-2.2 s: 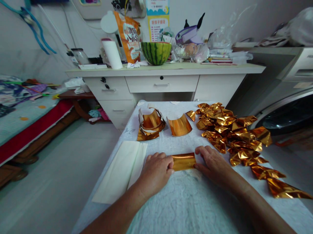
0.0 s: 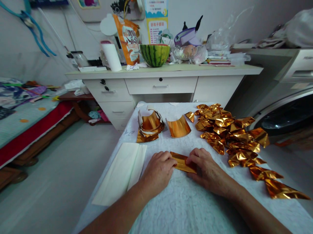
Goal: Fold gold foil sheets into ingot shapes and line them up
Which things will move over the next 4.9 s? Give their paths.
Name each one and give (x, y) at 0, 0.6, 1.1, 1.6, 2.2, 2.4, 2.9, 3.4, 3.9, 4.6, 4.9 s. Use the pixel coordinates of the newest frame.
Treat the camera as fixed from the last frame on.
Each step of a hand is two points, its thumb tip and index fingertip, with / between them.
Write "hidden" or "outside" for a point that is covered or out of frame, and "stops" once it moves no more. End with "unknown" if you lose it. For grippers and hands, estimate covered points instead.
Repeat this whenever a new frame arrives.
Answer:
gold foil sheet with white backing: (181, 162) (183, 164) (182, 164) (182, 157) (181, 158) (183, 161) (189, 157) (179, 157) (182, 158) (180, 164) (182, 164)
left hand: (174, 166)/(178, 166) (173, 166)/(175, 167) (171, 164)/(174, 162) (173, 162)/(173, 160) (176, 168)/(177, 165) (176, 170)/(179, 167) (173, 162)/(170, 147) (177, 164)/(179, 164) (169, 160)/(175, 156) (167, 172)/(178, 168) (182, 175)/(178, 175)
right hand: (189, 172)/(188, 169) (190, 168)/(192, 168) (192, 168)/(194, 170) (194, 164)/(193, 158) (192, 163)/(192, 161) (192, 163)/(192, 159) (194, 160)/(192, 161) (187, 164)/(183, 166) (189, 165)/(187, 151) (193, 171)/(185, 171) (194, 173)/(185, 166)

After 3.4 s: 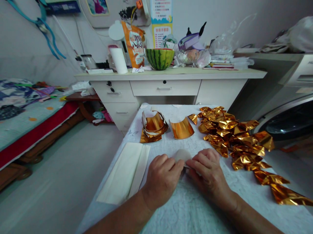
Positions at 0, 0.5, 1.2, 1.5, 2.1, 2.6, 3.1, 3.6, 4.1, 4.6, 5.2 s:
gold foil sheet with white backing: (183, 158) (186, 159) (184, 165) (185, 165) (185, 164) (185, 164) (184, 164) (183, 163) (184, 163) (183, 156) (185, 158)
left hand: (181, 165)/(182, 165) (172, 161)/(178, 157) (170, 173)/(182, 169) (185, 176)/(181, 177) (181, 171)/(180, 174) (178, 168)/(178, 172) (176, 169)/(178, 167) (176, 168)/(176, 162) (175, 169)/(178, 160) (179, 164)/(179, 163) (181, 162)/(178, 158)
right hand: (191, 165)/(186, 167) (192, 167)/(190, 153) (196, 173)/(188, 173) (198, 175)/(189, 167) (194, 161)/(197, 170) (193, 161)/(197, 166) (193, 162)/(196, 158) (192, 161)/(196, 159) (193, 162)/(198, 162) (195, 156)/(194, 151) (198, 158)/(200, 163)

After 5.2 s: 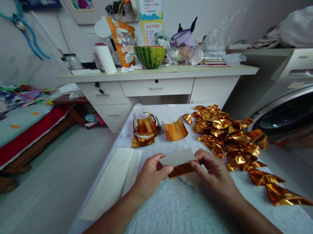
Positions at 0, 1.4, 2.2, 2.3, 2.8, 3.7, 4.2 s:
left hand: (174, 167)/(171, 162) (176, 173)/(174, 170) (174, 172)/(172, 168) (174, 171)/(172, 158) (168, 170)/(171, 159) (181, 189)/(187, 176) (179, 189)/(186, 177)
right hand: (191, 162)/(194, 167) (192, 164)/(195, 171) (190, 159)/(191, 167) (188, 159)/(190, 167) (186, 162)/(187, 168) (187, 162)/(188, 168) (188, 161)/(190, 164)

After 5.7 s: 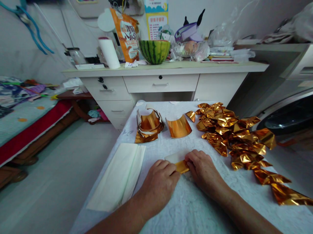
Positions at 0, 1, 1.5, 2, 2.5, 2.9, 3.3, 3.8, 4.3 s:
left hand: (180, 178)/(178, 179) (168, 174)/(172, 172) (169, 175)/(172, 173) stops
right hand: (188, 161)/(186, 164) (178, 169)/(185, 164) (178, 171)/(185, 165) (188, 166)/(190, 161) (194, 162)/(192, 160) (197, 162)/(192, 160) (198, 163)/(191, 161) (200, 164)/(193, 162) (199, 164)/(193, 164)

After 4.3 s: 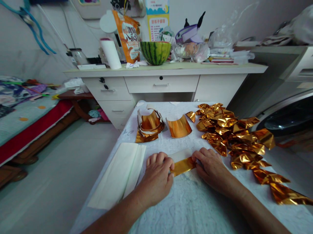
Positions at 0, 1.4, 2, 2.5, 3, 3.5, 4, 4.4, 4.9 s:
left hand: (169, 176)/(173, 172) (169, 175)/(173, 172) (178, 173)/(179, 174) (171, 174)/(173, 173) (171, 174)/(179, 168) (178, 178)/(178, 169) (172, 165)/(176, 166) (170, 159)/(176, 159) (165, 157)/(173, 155)
right hand: (199, 164)/(193, 163) (201, 170)/(192, 167) (182, 167)/(187, 164) (195, 162)/(191, 159) (199, 162)/(194, 161) (193, 167)/(188, 166) (192, 161)/(190, 161) (196, 160)/(193, 163) (188, 169)/(185, 169)

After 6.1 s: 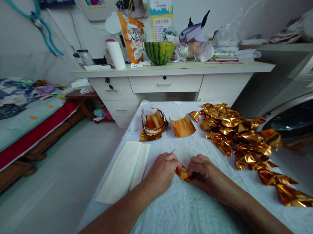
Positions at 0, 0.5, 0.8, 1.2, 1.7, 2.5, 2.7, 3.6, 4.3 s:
left hand: (174, 167)/(182, 173) (185, 187)/(183, 179) (185, 176)/(182, 180) (183, 175)/(182, 179) (181, 174)/(182, 178) (180, 174)/(188, 172) stops
right hand: (191, 178)/(191, 181) (191, 175)/(191, 180) (191, 173)/(191, 177) (191, 171)/(192, 176) (191, 171)/(193, 175) (192, 171)/(192, 175) (192, 171)/(193, 175) (187, 170)/(189, 156) (198, 171)/(190, 150)

